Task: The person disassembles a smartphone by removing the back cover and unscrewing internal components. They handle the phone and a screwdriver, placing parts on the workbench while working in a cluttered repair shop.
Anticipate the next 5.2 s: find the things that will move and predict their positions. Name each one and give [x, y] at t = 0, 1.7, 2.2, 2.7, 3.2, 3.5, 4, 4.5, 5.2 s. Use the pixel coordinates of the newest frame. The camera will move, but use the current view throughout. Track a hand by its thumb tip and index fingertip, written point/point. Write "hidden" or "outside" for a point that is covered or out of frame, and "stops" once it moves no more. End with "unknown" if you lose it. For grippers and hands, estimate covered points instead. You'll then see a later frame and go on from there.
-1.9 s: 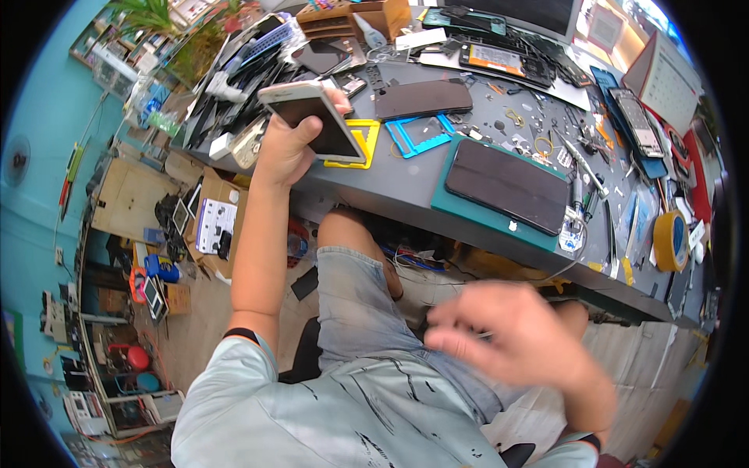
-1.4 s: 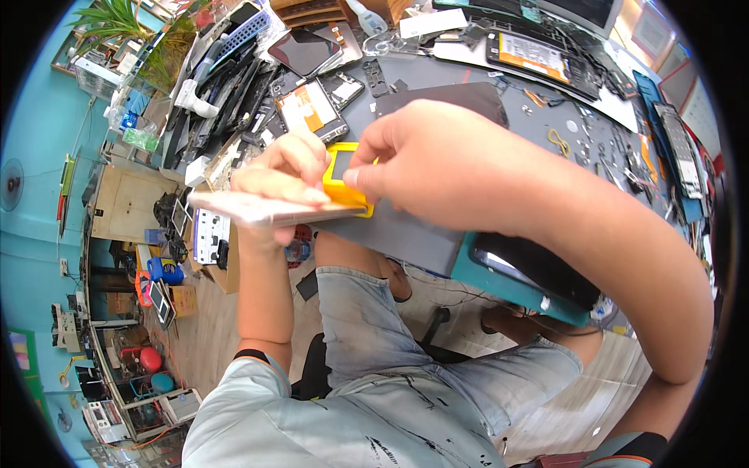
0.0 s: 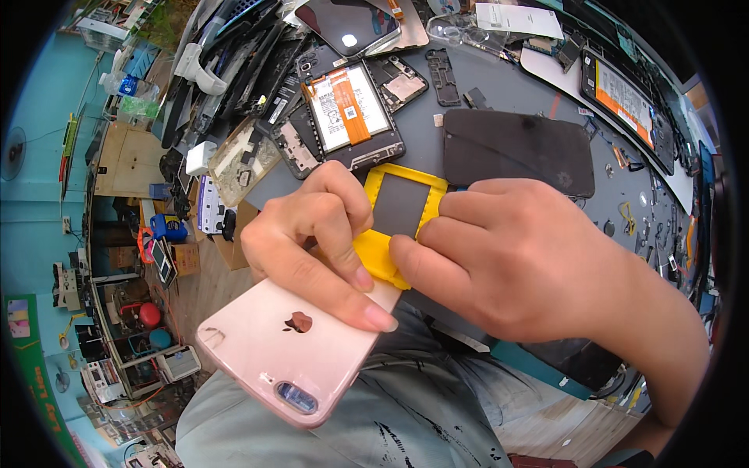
white iPhone with rose-gold back: [300, 339] [319, 288] [336, 215] [376, 169] [378, 169] [383, 176] stops
yellow folding phone stand: [396, 222] [394, 221] [406, 227] [396, 260] [424, 234] stops
thin charging cable: [593, 399] [593, 399] [593, 399] [593, 399] [593, 399] [593, 399] [593, 399] [612, 375] [615, 375]
left hand: [347, 341]/[373, 327] [384, 302]/[407, 278] [373, 294]/[390, 201] [376, 168]/[341, 74] [346, 152]/[303, 70] [297, 197]/[215, 160] [542, 341]/[621, 286] [544, 362]/[614, 308] [542, 351]/[619, 313]
right hand: [451, 283]/[428, 248] [456, 235]/[469, 225] [455, 222]/[467, 212] [452, 200]/[457, 190] [596, 229]/[605, 208] [671, 394]/[683, 381] [604, 377]/[622, 375] [614, 363]/[624, 354] [624, 362]/[631, 352]

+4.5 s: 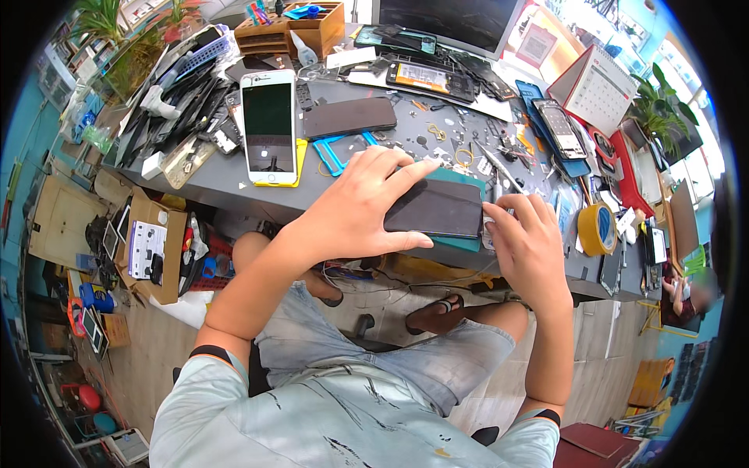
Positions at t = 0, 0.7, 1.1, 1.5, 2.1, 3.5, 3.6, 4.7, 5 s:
large black smartphone: [431, 207] [432, 204] [424, 205] [425, 205] [442, 217] [440, 126] stops
dark iPhone with loose screen: [349, 117] [349, 117] [349, 117] [349, 117] [349, 117] [349, 117] [349, 117] [347, 118] [365, 108]
thin charging cable: [488, 222] [491, 221] [473, 304] [452, 276] hidden hidden hidden hidden hidden
left hand: [421, 243]/[435, 164] [413, 233]/[430, 155] [417, 237]/[426, 146] [415, 235]/[431, 145] [431, 252]/[460, 149] [374, 304]/[389, 287] [363, 301]/[382, 281] [392, 304]/[396, 305] [383, 291]/[388, 293]
right hand: [494, 227]/[490, 209] [499, 217]/[497, 206] [480, 307]/[489, 297] [447, 301]/[449, 288] [451, 263]/[461, 186] [426, 295]/[439, 228] [411, 333]/[422, 270] [382, 135]/[360, 94] [404, 127]/[387, 80]

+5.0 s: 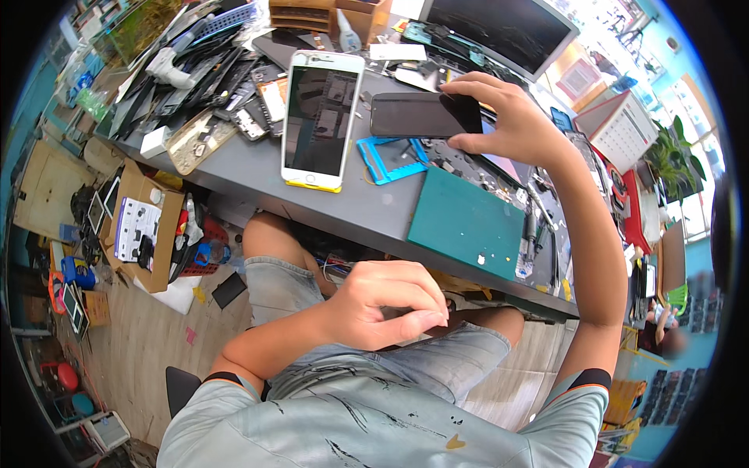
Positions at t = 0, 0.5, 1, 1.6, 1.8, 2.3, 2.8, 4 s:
dark iPhone with loose screen: [426, 116] [475, 235] [479, 227] [479, 227] [483, 227] [484, 226] [489, 230] [483, 228]
left hand: [431, 316]/[436, 319] [448, 256]/[485, 196] [448, 244]/[499, 178] [446, 238]/[504, 182] [448, 233]/[509, 186] [448, 230]/[515, 187] [452, 232]/[502, 191] [453, 239]/[494, 202]
right hand: [460, 144]/[450, 90] [489, 271]/[505, 211] [498, 270]/[513, 213] [493, 272]/[518, 222] [491, 271]/[520, 230] [493, 270]/[524, 232] [494, 272]/[522, 227] [487, 276]/[511, 230]

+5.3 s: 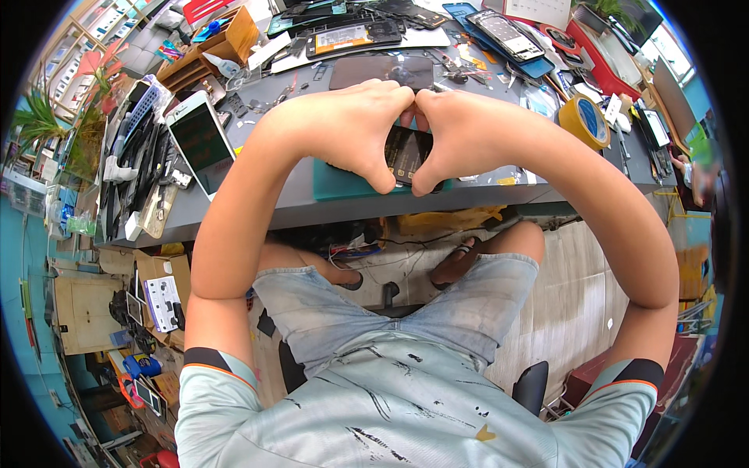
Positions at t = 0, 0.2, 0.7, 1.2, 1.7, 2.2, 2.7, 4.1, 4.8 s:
dark iPhone with loose screen: [405, 153] [408, 152] [407, 150] [394, 126] [392, 97] [384, 94] [385, 102] [377, 99] [379, 77]
left hand: [381, 175]/[402, 118] [381, 174]/[403, 120] [379, 178]/[409, 111] [377, 150]/[399, 61] [415, 138]/[365, 30] [412, 146]/[362, 39] [411, 156]/[374, 53] [401, 155]/[364, 53] [374, 111]/[369, 59]
right hand: [426, 189]/[431, 128] [427, 190]/[432, 130] [429, 184]/[438, 129] [434, 165]/[440, 134] [415, 159]/[419, 120] [415, 164]/[419, 113] [412, 172]/[416, 117] [400, 173]/[408, 116] [385, 141]/[428, 86]

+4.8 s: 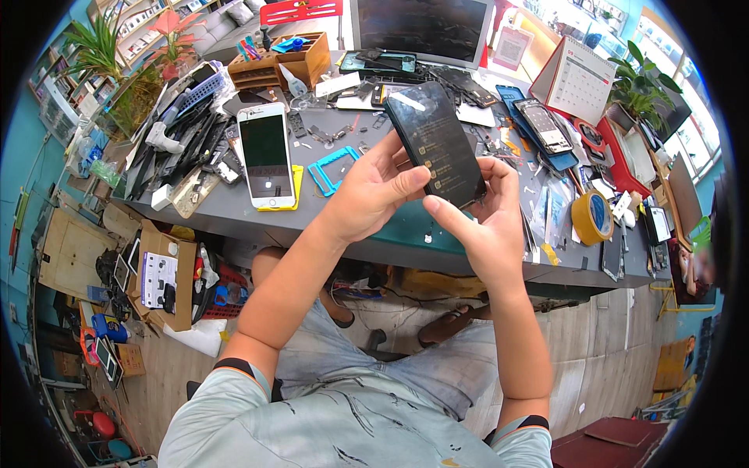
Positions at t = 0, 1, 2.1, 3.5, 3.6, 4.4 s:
dark iPhone with loose screen: [435, 145] [425, 179] [432, 193] [436, 201] [435, 202] [432, 196]
left hand: [426, 174]/[429, 126] [418, 152]/[441, 160] [403, 190]/[441, 166] [407, 206]/[442, 166] [407, 207]/[442, 166] [414, 197]/[456, 170]
right hand: [428, 201]/[471, 163] [386, 237]/[431, 182] [455, 203]/[467, 185] [466, 209]/[478, 189] [467, 209]/[478, 189] [487, 205]/[488, 185]

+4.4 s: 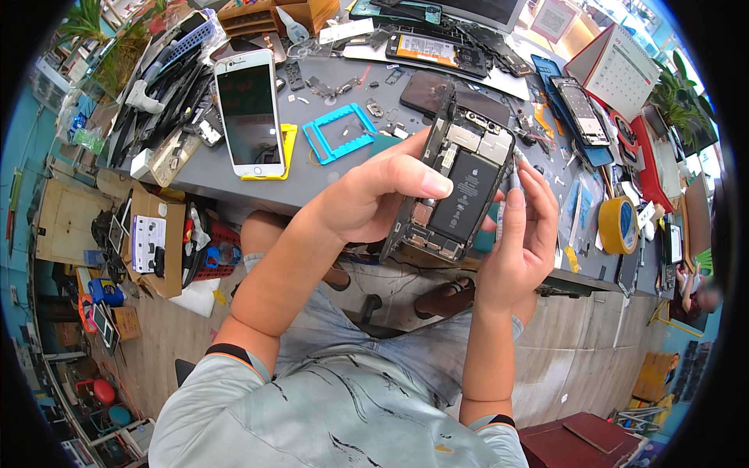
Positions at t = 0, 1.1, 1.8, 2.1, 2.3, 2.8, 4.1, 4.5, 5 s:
dark iPhone with loose screen: [459, 183] [405, 180] [400, 175] [419, 185] [410, 180] [405, 180] [395, 179] stops
black box with white tray: [673, 242] [673, 242] [673, 242] [669, 238] [670, 241] [687, 244] [582, 188] stops
left hand: [438, 186]/[489, 151] [412, 156]/[419, 147] [387, 173]/[408, 125] [398, 178]/[415, 118] [381, 155]/[385, 108] [357, 154]/[351, 110] [333, 156]/[297, 94] stops
right hand: [518, 197]/[522, 173] [515, 183]/[520, 171] [677, 247]/[671, 244] [676, 249]/[671, 259] [671, 247]/[669, 255] [690, 267]/[690, 261] [595, 240]/[607, 218] [560, 226]/[562, 208] [558, 225]/[560, 205]

